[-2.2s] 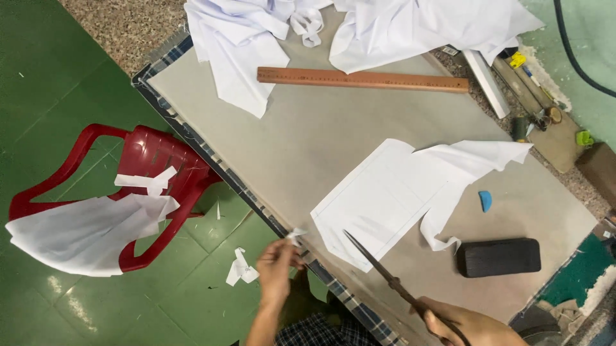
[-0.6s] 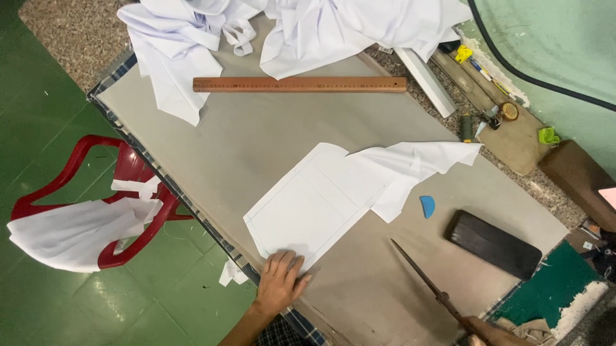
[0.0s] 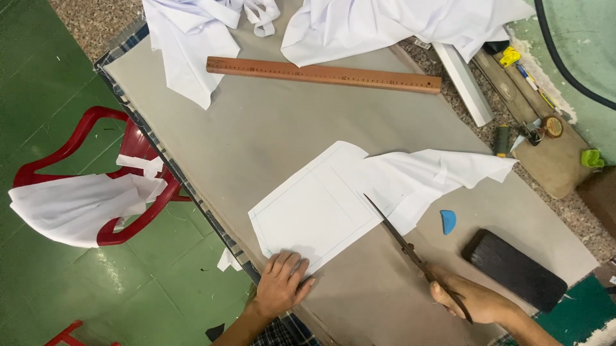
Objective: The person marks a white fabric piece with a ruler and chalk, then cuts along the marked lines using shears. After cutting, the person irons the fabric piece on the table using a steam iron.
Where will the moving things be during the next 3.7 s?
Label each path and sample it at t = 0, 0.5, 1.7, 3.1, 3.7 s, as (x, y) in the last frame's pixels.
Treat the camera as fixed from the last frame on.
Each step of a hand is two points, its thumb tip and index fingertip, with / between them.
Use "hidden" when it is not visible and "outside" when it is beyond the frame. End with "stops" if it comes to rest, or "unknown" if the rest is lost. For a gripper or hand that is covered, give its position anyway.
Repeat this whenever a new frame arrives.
large dark shears: (409, 250) (407, 246) (373, 207) (358, 324) (271, 320)
white marked pocket piece: (313, 207) (313, 207) (313, 207) (313, 207) (292, 176)
left hand: (315, 282)/(306, 262) (314, 280)/(307, 263) (309, 278)/(304, 262) (340, 249)/(356, 219) (248, 216)/(261, 178)
right hand: (432, 287)/(430, 295) (424, 283)/(419, 280) (383, 237)/(397, 248) outside/(327, 326) outside/(256, 339)

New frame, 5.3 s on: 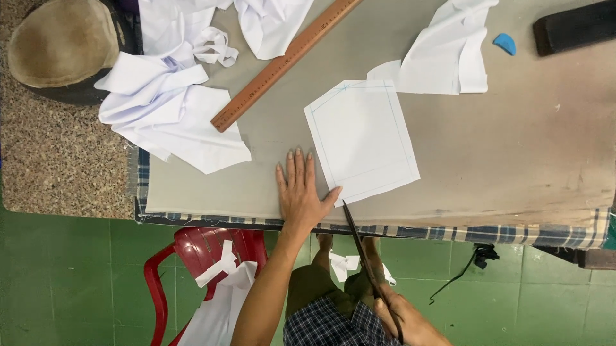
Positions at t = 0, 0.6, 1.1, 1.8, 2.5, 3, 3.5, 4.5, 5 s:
large dark shears: (367, 264) (365, 260) (368, 263) (373, 267) (367, 268) (405, 267) (370, 224) (362, 193) (550, 182)
white marked pocket piece: (362, 140) (362, 140) (337, 141) (298, 174) (298, 174) (298, 174) (290, 173) (292, 178) (298, 136)
left hand: (341, 187)/(309, 154) (342, 187)/(308, 153) (319, 168)/(285, 141) (345, 220)/(325, 188) (343, 220)/(324, 188) (356, 216)/(337, 191) (327, 197)/(325, 198) (331, 200)/(332, 201) (323, 136)/(323, 142)

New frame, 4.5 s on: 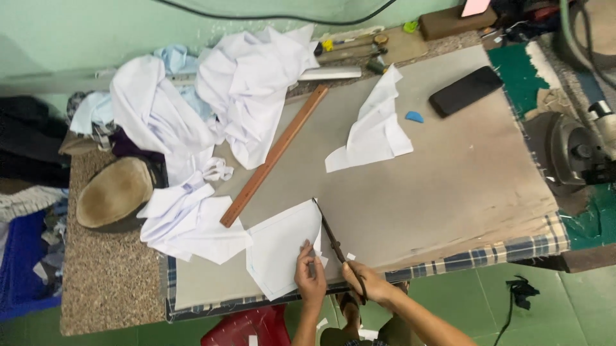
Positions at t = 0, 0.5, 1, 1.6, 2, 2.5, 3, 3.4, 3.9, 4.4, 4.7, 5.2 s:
large dark shears: (336, 246) (484, 202) (419, 107) (301, 136) stops
white marked pocket piece: (284, 248) (283, 214) (349, 197) (345, 198) (345, 198) (345, 198) (345, 198) (345, 198) (345, 198) (345, 198) (345, 198) (351, 195)
white triangular fabric offcut: (375, 131) (375, 131) (375, 131) (375, 131) (375, 131) (370, 124) (368, 128) (368, 130) (278, 131) (264, 139) stops
blue tailor's chalk: (414, 116) (414, 116) (414, 116) (414, 116) (409, 113) (426, 76) outside stops
left hand: (315, 258)/(316, 259) (297, 210)/(299, 214) (372, 202)/(357, 196) (348, 217)/(332, 214) (378, 185)/(363, 175) (417, 134)/(392, 113) (415, 133)/(394, 113) (397, 132)/(394, 117) (230, 122)/(196, 125) (328, 208)/(309, 190) (317, 204)/(293, 198) (309, 181)/(307, 181)
right hand: (341, 263)/(346, 271) (488, 229)/(475, 226) (437, 134)/(436, 127) (328, 126)/(315, 125) (413, 114)/(419, 107) (433, 82)/(431, 79) outside outside (419, 152)/(418, 139) (372, 154)/(368, 158) (438, 143)/(444, 145) (563, 206)/(565, 188)

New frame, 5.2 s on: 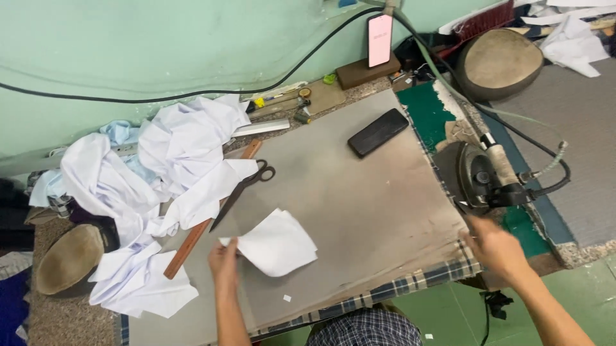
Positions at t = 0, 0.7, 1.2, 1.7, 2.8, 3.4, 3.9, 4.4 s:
white marked pocket piece: (277, 244) (314, 223) (312, 259) (308, 257) (334, 244) stops
black rectangular block: (377, 133) (377, 133) (377, 133) (377, 133) (375, 133) (334, 154) (279, 196) (278, 198)
steam iron: (484, 177) (481, 177) (445, 204) (413, 209) stops
left hand: (236, 236)/(236, 236) (324, 255)/(328, 256) (328, 277)/(317, 261) (368, 252)/(345, 227) (375, 169)/(365, 147) (332, 182)/(329, 162) (282, 226)/(274, 208) (282, 227)/(272, 209)
right hand: (459, 237)/(462, 218) (485, 158)/(499, 154) (444, 193)/(458, 191) (416, 219)/(423, 194) (407, 196)/(416, 192) (405, 193)/(415, 191) (404, 191)/(415, 192) (408, 207)/(423, 184)

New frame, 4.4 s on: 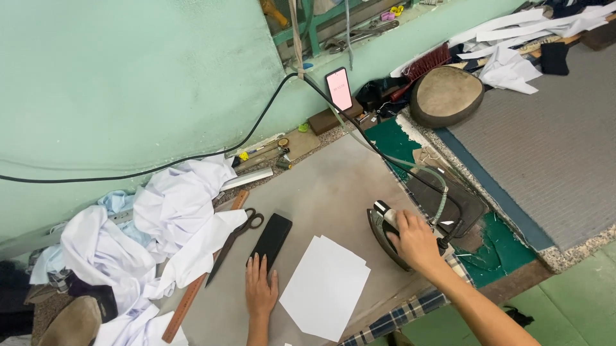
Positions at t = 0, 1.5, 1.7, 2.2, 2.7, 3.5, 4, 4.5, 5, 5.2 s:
black rectangular block: (269, 243) (221, 344) (222, 343) (312, 298) (347, 219) (346, 212) (346, 212) (347, 192) stops
steam iron: (397, 234) (309, 329) (316, 314) (358, 243) (450, 196) (458, 197) stops
left hand: (275, 272)/(264, 255) outside/(211, 334) outside/(213, 333) (322, 311)/(315, 284) (355, 232)/(359, 210) (285, 282)/(286, 264) (314, 264)/(315, 248) (335, 251)/(335, 236) (331, 248)/(327, 249) (321, 251)/(327, 251)
right hand: (389, 234)/(399, 211) (276, 340)/(294, 321) (283, 314)/(300, 301) (335, 234)/(351, 229) (436, 175)/(456, 177) (437, 259)/(431, 234) (376, 266)/(371, 254) (363, 212)/(362, 199) (353, 264)/(356, 253) (352, 269)/(354, 268)

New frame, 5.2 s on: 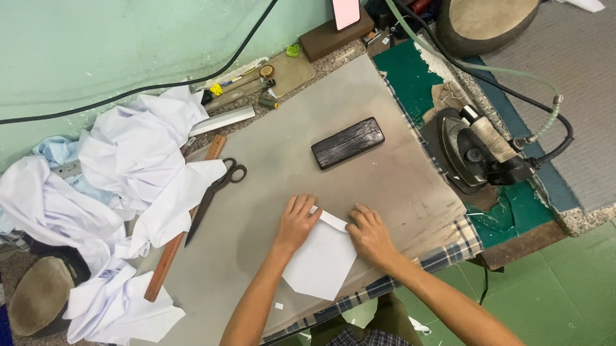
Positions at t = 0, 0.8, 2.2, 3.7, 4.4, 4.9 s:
steam iron: (477, 150) (474, 153) (422, 243) (405, 234) (387, 218) (388, 219)
left hand: (313, 211)/(319, 211) (264, 293)/(275, 273) (363, 251)/(355, 221) (344, 236)/(336, 210) (335, 231)/(325, 205) (340, 233)/(335, 205)
right hand: (348, 231)/(349, 229) (467, 146)/(478, 136) (407, 254)/(418, 229) (388, 248)/(397, 221) (372, 239)/(378, 210) (430, 261)/(409, 233)

